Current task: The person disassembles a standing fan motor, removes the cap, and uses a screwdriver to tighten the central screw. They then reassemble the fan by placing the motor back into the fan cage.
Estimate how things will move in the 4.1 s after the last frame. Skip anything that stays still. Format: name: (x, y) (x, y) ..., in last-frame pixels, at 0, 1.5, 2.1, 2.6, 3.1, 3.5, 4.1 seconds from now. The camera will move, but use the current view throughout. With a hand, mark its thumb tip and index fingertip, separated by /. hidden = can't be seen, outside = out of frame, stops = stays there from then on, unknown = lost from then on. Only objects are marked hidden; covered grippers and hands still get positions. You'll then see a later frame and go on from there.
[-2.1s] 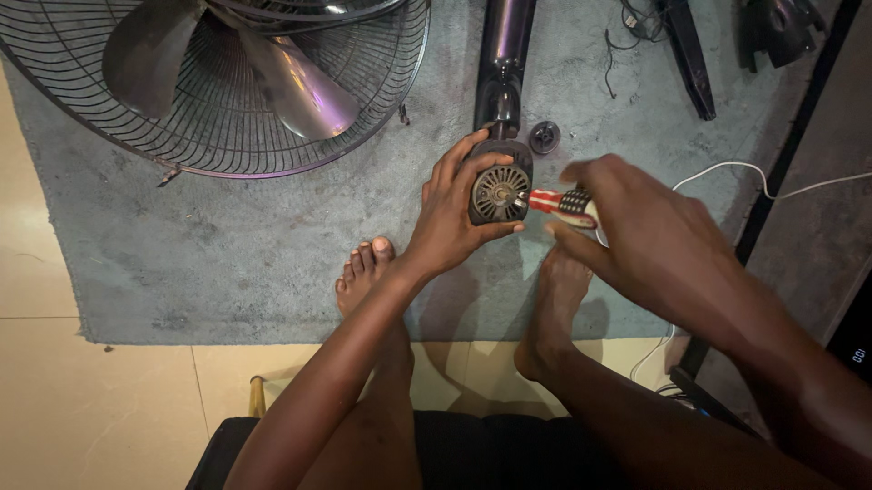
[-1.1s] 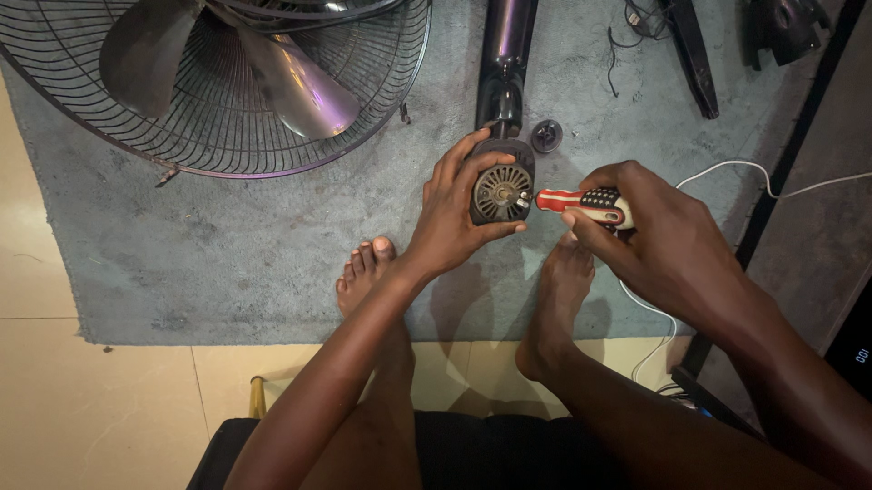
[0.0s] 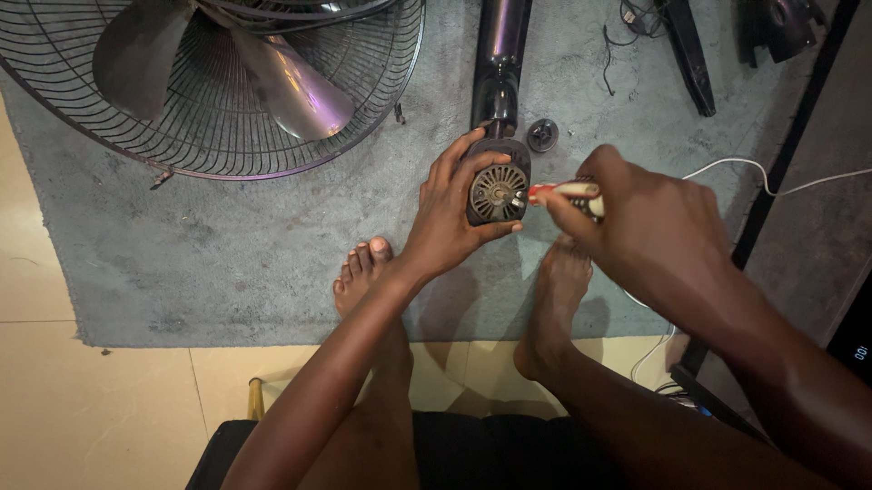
stars-and-stripes screwdriver: (563, 196) (577, 209) (642, 182) (631, 206) (622, 257) (613, 251) (599, 249)
black vented fan motor: (497, 188) (501, 178) (519, 172) (544, 169) (544, 169) (544, 169) (498, 188)
small metal screw: hidden (505, 201) (518, 196) (530, 191) (569, 198) (563, 194) (572, 191)
left hand: (521, 232)/(505, 159) (510, 210)/(511, 191) (518, 196)/(504, 185) (533, 189)/(527, 184) (585, 194)/(585, 179) (570, 198)/(570, 166) (508, 239)/(503, 150)
right hand: (552, 210)/(592, 200) (575, 235)/(580, 209) (663, 178)/(666, 157) (640, 200)/(651, 175) (591, 213)/(575, 211) (592, 201)/(577, 200) (579, 200)/(592, 194)

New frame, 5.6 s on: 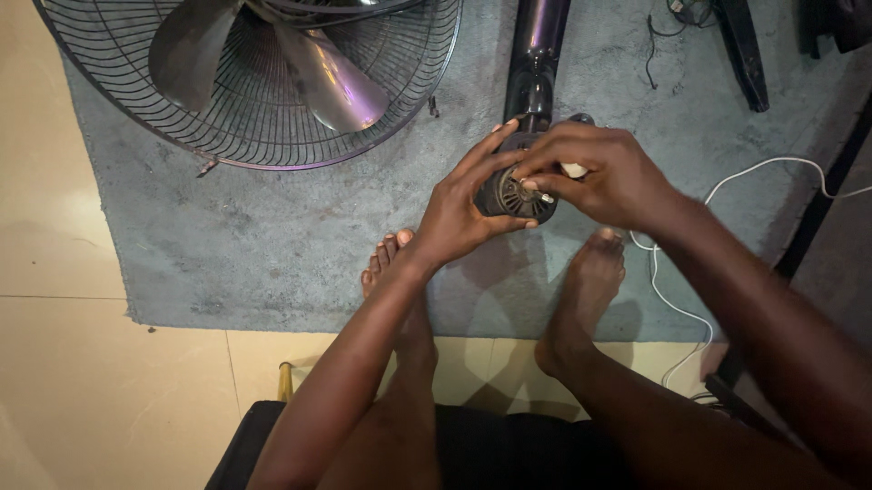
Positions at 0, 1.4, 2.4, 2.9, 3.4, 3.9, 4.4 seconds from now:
stars-and-stripes screwdriver: (574, 169) (540, 151) (568, 130) (625, 167) (551, 190) (538, 189) (539, 185)
right hand: (531, 191)/(520, 175) (516, 183)/(505, 175) (527, 157)/(518, 129) (617, 170)/(661, 129) (545, 204)/(562, 173) (533, 201)/(546, 165) (533, 198)/(546, 165)

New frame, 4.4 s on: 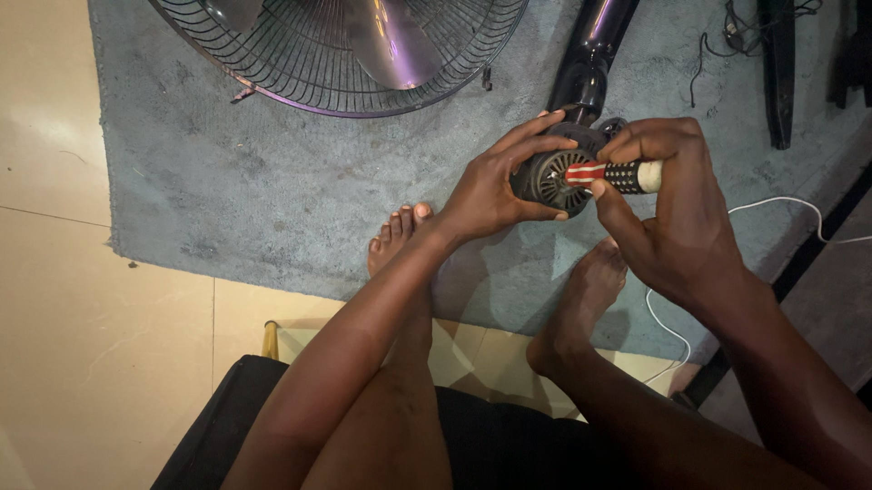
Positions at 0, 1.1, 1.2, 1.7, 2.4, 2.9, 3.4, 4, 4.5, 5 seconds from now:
stars-and-stripes screwdriver: (608, 176) (606, 168) (612, 168) (667, 165) (667, 159) (677, 152) (683, 150) (677, 144) (666, 155) (624, 165)
small metal screw: (553, 176) (553, 176) (553, 176) (557, 168) (563, 157) (569, 152) (568, 149) (573, 142) (571, 156) (556, 168)
left hand: (563, 227)/(573, 147) (564, 227)/(575, 145) (565, 226)/(575, 144) (552, 189)/(550, 137) (553, 157)/(553, 147) (559, 154)/(560, 147) (555, 149)/(559, 142) (562, 147)/(564, 138) (564, 217)/(572, 111) (557, 221)/(568, 139)
right hand: (594, 188)/(624, 155) (596, 176)/(628, 143) (601, 173)/(631, 143) (663, 161)/(714, 130) (696, 150)/(709, 131) (701, 144)/(715, 125) (691, 155)/(716, 131) (690, 152)/(715, 113) (666, 171)/(710, 121) (611, 189)/(651, 132)

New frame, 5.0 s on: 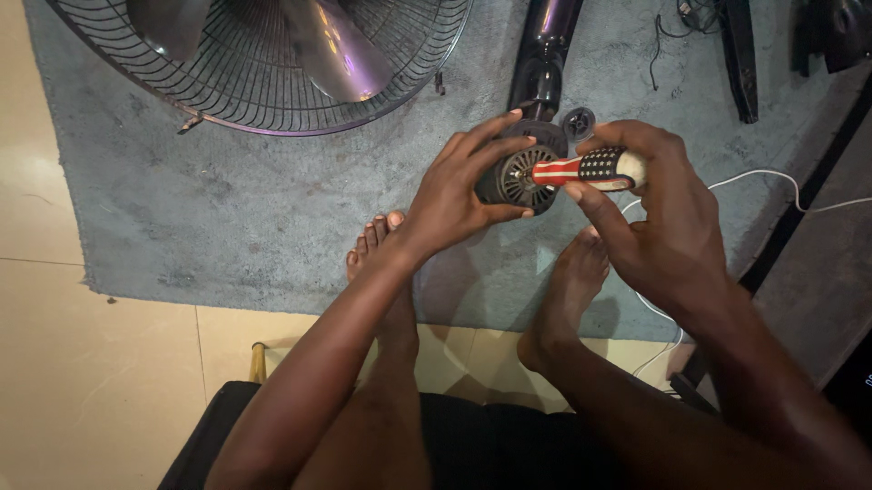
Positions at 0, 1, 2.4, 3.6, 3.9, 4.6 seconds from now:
stars-and-stripes screwdriver: (583, 169) (559, 168) (550, 178) (558, 173) (552, 188) (547, 186)
left hand: (528, 225)/(532, 142) (530, 221)/(529, 143) (529, 218)/(530, 139) (529, 218)/(530, 139) (531, 225)/(532, 137) (543, 234)/(557, 135)
right hand: (572, 193)/(606, 135) (547, 194)/(580, 126) (545, 214)/(597, 185) (589, 224)/(556, 185) (551, 210)/(603, 194) (564, 226)/(576, 177)

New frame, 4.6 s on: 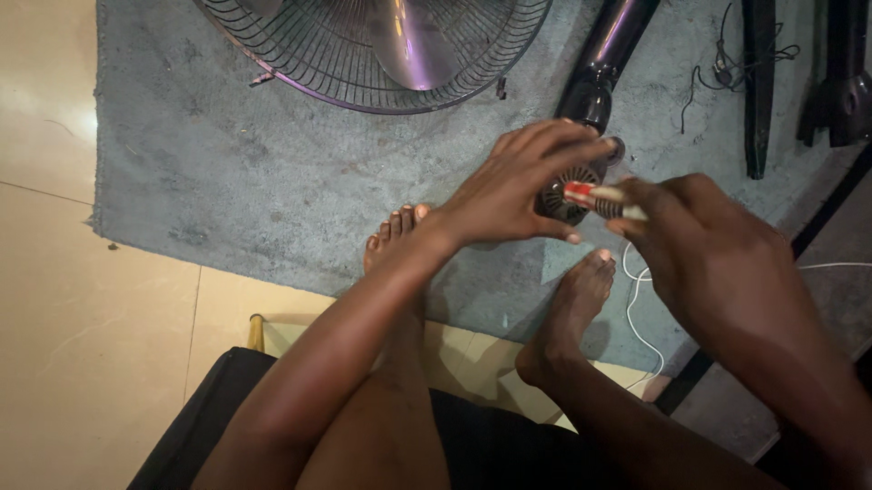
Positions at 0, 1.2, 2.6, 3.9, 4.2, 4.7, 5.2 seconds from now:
stars-and-stripes screwdriver: (599, 200) (611, 193) (602, 193) (628, 195) (603, 207) (621, 202) (616, 199)
left hand: (573, 247)/(605, 156) (565, 234)/(588, 153) (560, 233)/(586, 153) (573, 235)/(596, 160) stops
right hand: (612, 239)/(628, 196) (599, 233)/(622, 169) (616, 233)/(622, 184) (632, 227)/(676, 184) (598, 244)/(631, 207) (614, 231)/(659, 193) (602, 220)/(648, 193)

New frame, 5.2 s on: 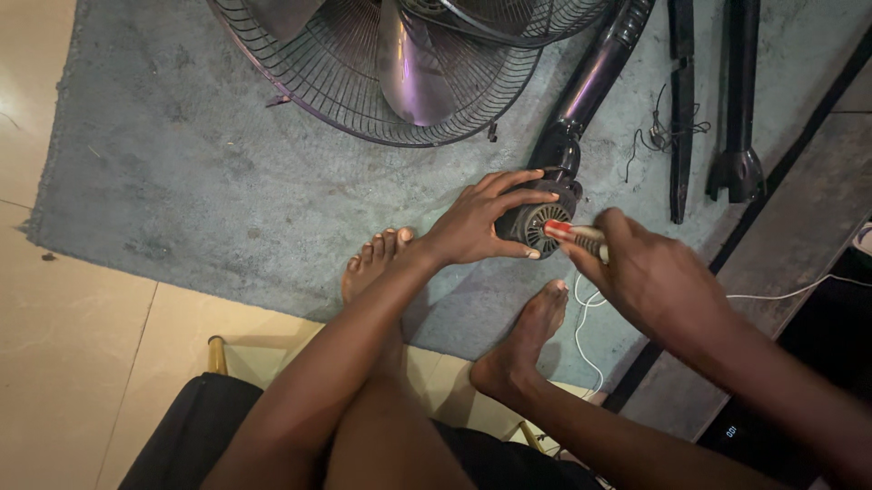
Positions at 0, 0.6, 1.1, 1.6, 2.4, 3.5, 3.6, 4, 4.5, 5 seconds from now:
right hand: (565, 254)/(599, 233) (584, 260)/(612, 233) (571, 254)/(595, 214) (574, 264)/(601, 222) (582, 258)/(617, 241) (587, 269)/(596, 215) (593, 265)/(594, 223) (579, 263)/(604, 224) (583, 262)/(619, 240) (565, 258)/(575, 230)

